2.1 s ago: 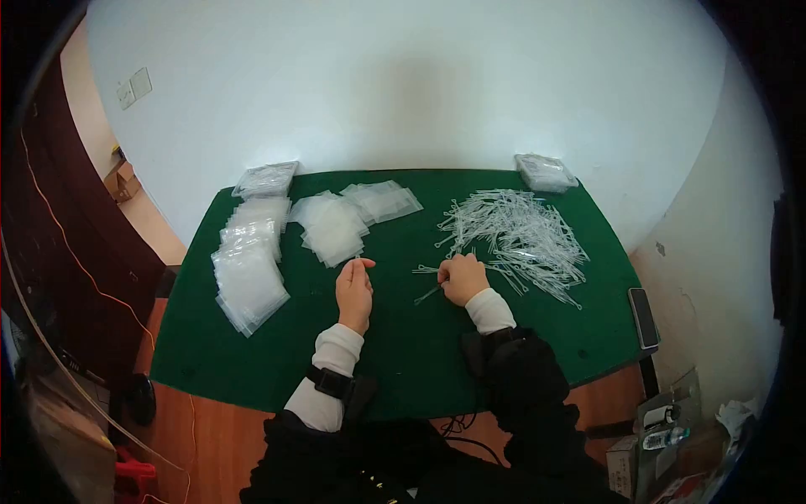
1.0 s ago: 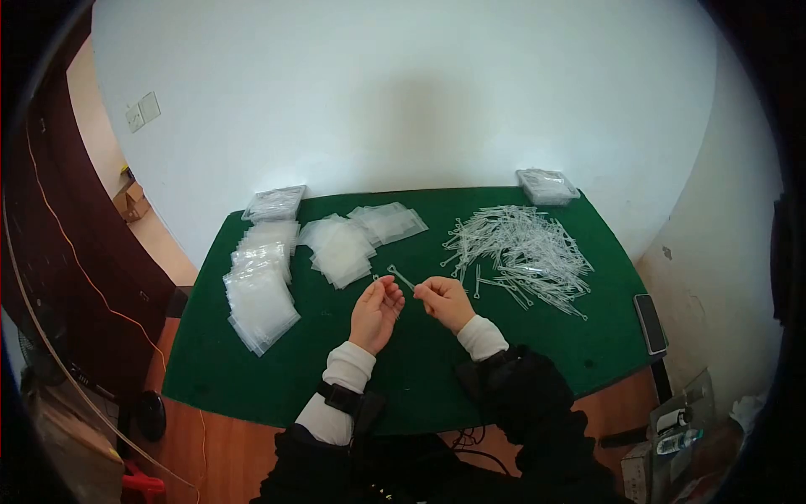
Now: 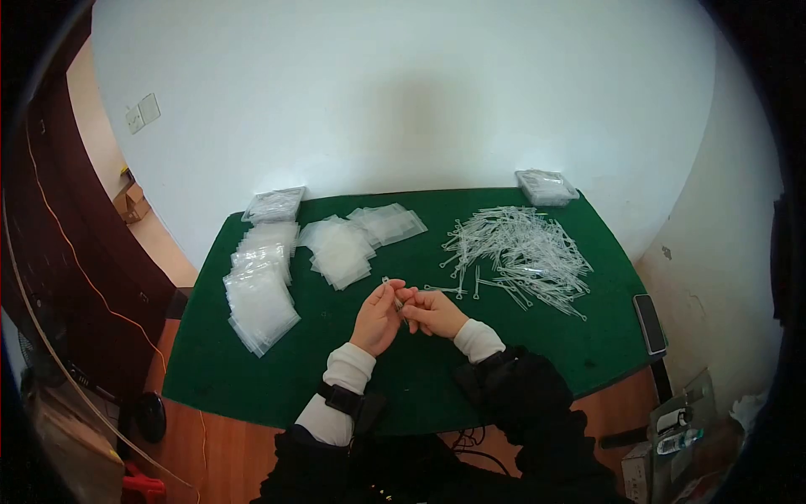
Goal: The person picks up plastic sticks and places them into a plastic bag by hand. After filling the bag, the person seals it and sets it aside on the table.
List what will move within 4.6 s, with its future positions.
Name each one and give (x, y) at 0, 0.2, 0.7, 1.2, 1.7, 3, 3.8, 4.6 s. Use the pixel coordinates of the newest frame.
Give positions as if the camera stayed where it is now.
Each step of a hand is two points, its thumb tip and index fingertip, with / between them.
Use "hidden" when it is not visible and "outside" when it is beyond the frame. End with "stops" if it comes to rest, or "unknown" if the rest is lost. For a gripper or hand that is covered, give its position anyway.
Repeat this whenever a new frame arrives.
bunch of clear plastic sticks: (397, 300) (392, 296) (370, 292) (371, 289) (370, 289) (381, 289) (400, 301) (386, 296)
clear plastic stick with loop: (445, 290) (445, 290) (440, 289) (439, 289) (433, 286) (407, 305) (402, 303) hidden
left hand: (386, 287)/(401, 284) (381, 285)/(395, 281) (369, 284)/(380, 283) (370, 285)/(383, 286) (369, 285)/(383, 285) (380, 286)/(393, 286) (393, 288)/(410, 290) (375, 283)/(388, 283)
right hand: (404, 309)/(404, 316) (405, 310)/(406, 313) (457, 283)/(459, 282) (452, 294)/(455, 291) (447, 288)/(449, 285) (414, 316)/(416, 313) (406, 315)/(410, 324) (405, 322)/(412, 326)

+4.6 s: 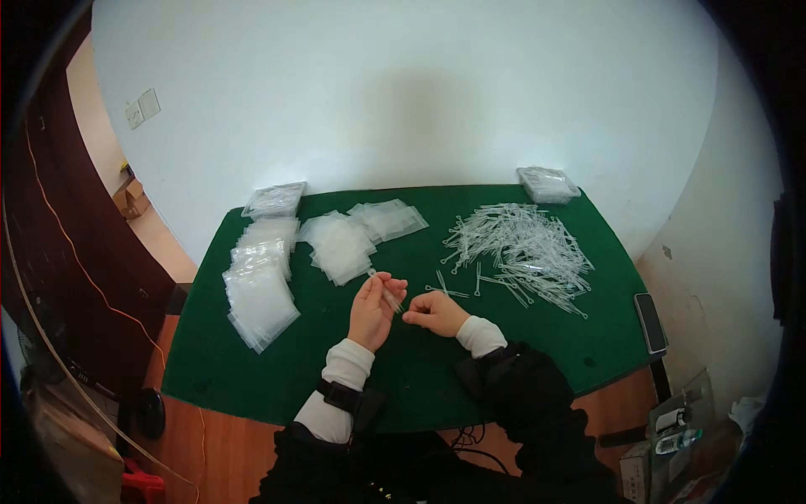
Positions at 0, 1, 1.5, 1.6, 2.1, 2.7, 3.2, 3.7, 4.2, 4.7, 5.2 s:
bunch of clear plastic sticks: (387, 292) (367, 291) (368, 284) (376, 285) (381, 286) (387, 287) (400, 286) (403, 288) (401, 286) (377, 297) (404, 291)
clear plastic stick with loop: (448, 292) (441, 291) (437, 290) (438, 291) (433, 299) (414, 288) (411, 290) hidden hidden hidden hidden
clear plastic stick with loop: (442, 281) (438, 291) (436, 295) (435, 294) (435, 297) (421, 296) (418, 297) (420, 295) (423, 293) stops
left hand: (376, 278)/(389, 279) (358, 278)/(369, 279) (367, 281)/(379, 283) (375, 283)/(387, 286) unknown
right hand: (406, 318)/(413, 322) (430, 290)/(431, 288) (439, 295)/(445, 292) (439, 296)/(445, 293) (439, 296)/(442, 293) (421, 291)/(420, 292) (413, 294)/(413, 298) (413, 293)/(415, 298) (410, 297)/(414, 306) (436, 283)/(441, 282) (440, 294)/(441, 288)

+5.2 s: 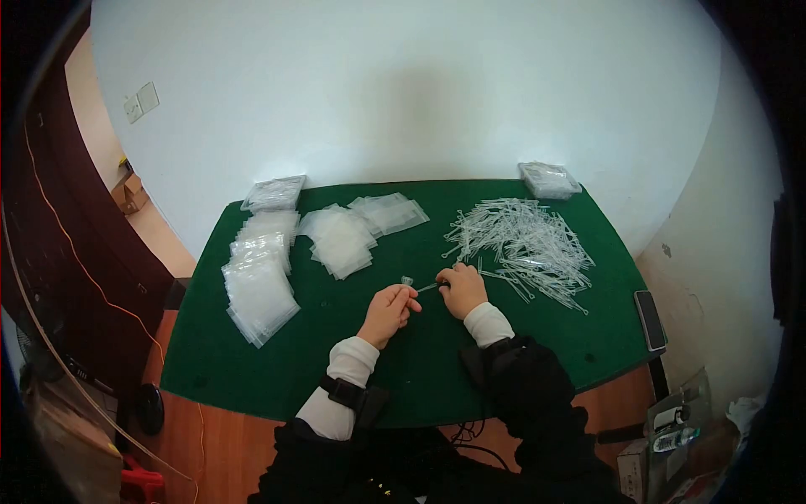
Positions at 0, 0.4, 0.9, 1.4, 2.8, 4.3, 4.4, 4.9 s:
bunch of clear plastic sticks: (405, 285) (404, 281) (402, 280) (388, 275) (396, 282) (383, 277) (388, 277) (398, 284)
clear plastic stick with loop: (429, 287) (432, 290) (422, 271) (411, 259) hidden hidden hidden hidden
clear plastic stick with loop: hidden hidden hidden hidden hidden (452, 265) (447, 279) (407, 287)
left hand: (407, 289)/(416, 296) (406, 285)/(416, 291) (403, 284)/(414, 288) (388, 276)/(401, 277) (396, 278)/(408, 281) (386, 277)/(396, 281) (392, 280)/(401, 284) (399, 279)/(409, 281)
right hand: (442, 288)/(443, 283) (444, 289)/(446, 286) (438, 278)/(442, 276) (424, 279)/(420, 278) (409, 293)/(414, 308) (452, 275)/(454, 268) (446, 274)/(447, 268) (418, 287)/(419, 287)

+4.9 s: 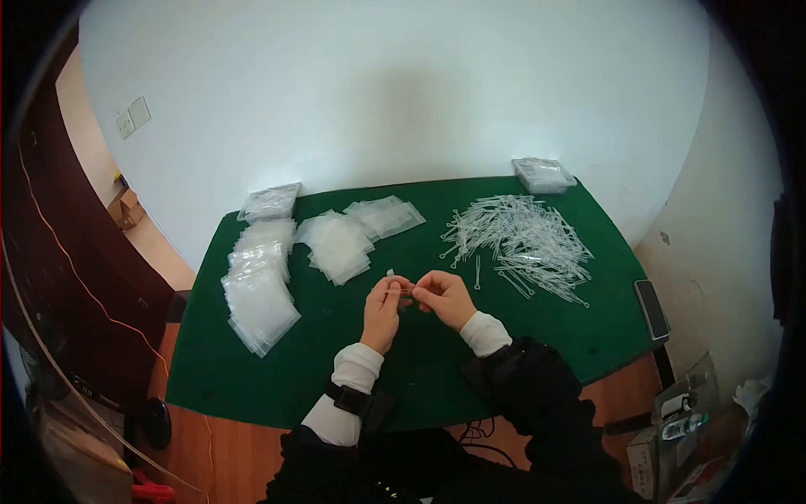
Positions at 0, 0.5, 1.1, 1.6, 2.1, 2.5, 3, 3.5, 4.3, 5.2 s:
bunch of clear plastic sticks: (397, 287) (398, 290) (400, 290) (390, 285) (417, 287) (419, 293) (415, 293) (416, 293) (405, 301) (400, 289)
clear plastic stick with loop: (477, 272) (477, 272) (477, 272) (477, 272) (477, 272) (477, 272) (477, 272) (477, 272) (479, 279) (408, 274)
left hand: (397, 282)/(408, 283) (389, 280)/(403, 279) (395, 282)/(408, 280) (387, 279)/(399, 282) (417, 295)/(424, 302) (421, 297)/(431, 306) (415, 293)/(429, 296) (419, 297)/(429, 295) (407, 293)/(415, 291) (399, 284)/(408, 281)
right hand: (416, 289)/(418, 289) (415, 292)/(416, 297) (412, 295)/(417, 307) (416, 291)/(416, 295) (419, 291)/(422, 288) (420, 293)/(423, 290) (422, 289)/(422, 287) (421, 292)/(419, 284) (485, 266)/(484, 262) (421, 293)/(424, 291)

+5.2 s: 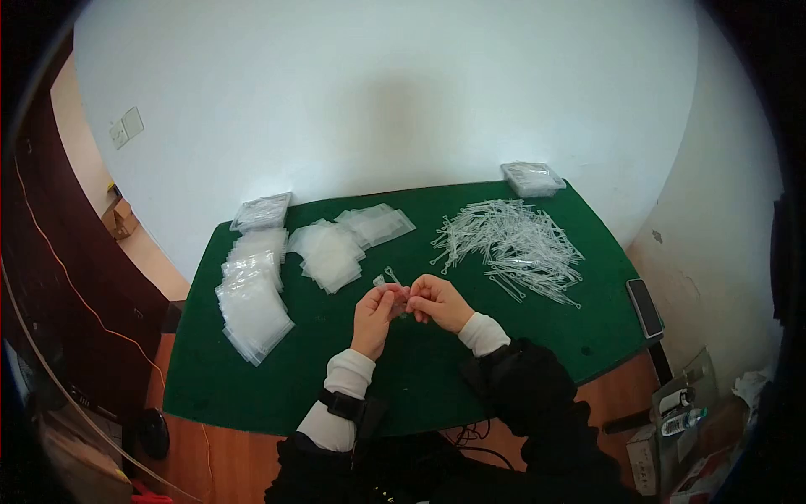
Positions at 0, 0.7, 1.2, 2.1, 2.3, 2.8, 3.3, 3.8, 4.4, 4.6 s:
clear plastic stick with loop: hidden hidden hidden hidden hidden (442, 253) (435, 262) (418, 277) hidden hidden
right hand: (411, 300)/(415, 298) (410, 303)/(414, 301) (408, 305)/(413, 304) (412, 311)/(410, 305) (437, 277)/(432, 270) (453, 267)/(452, 266) (434, 271)/(435, 268) (420, 292)/(421, 293) (409, 304)/(409, 307) (408, 303)/(407, 303)

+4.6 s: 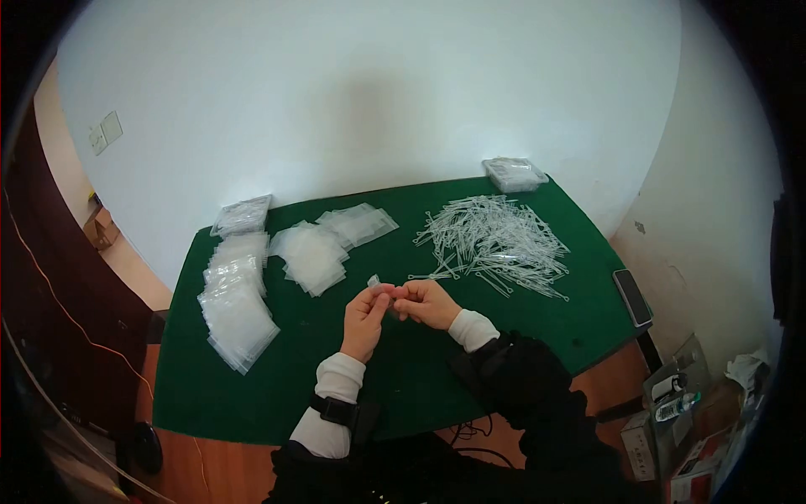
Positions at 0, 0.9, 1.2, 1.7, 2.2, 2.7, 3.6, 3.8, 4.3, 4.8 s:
bunch of clear plastic sticks: (384, 296) (398, 304) (399, 307) (398, 308) (399, 308) (400, 309) (379, 302) (375, 299) (384, 296) (385, 297)
clear plastic stick with loop: (427, 276) (427, 276) (427, 276) (427, 276) (427, 276) (427, 276) (417, 280) (397, 281) hidden hidden
left hand: (385, 295)/(393, 289) (399, 306)/(409, 305) (400, 308)/(412, 308) (398, 304)/(411, 302) (399, 304)/(411, 302) (403, 315)/(410, 312) (380, 295)/(387, 294) (377, 293)/(384, 291) (385, 294)/(397, 289) (388, 296)/(398, 290)
right hand: (396, 303)/(394, 303) (402, 299)/(404, 296) (402, 299)/(406, 298) (404, 297)/(408, 296) (403, 298)/(405, 297) (428, 278)/(428, 276) (432, 283)/(434, 280) (410, 292)/(411, 289) (401, 301)/(404, 298) (401, 305)/(405, 300)

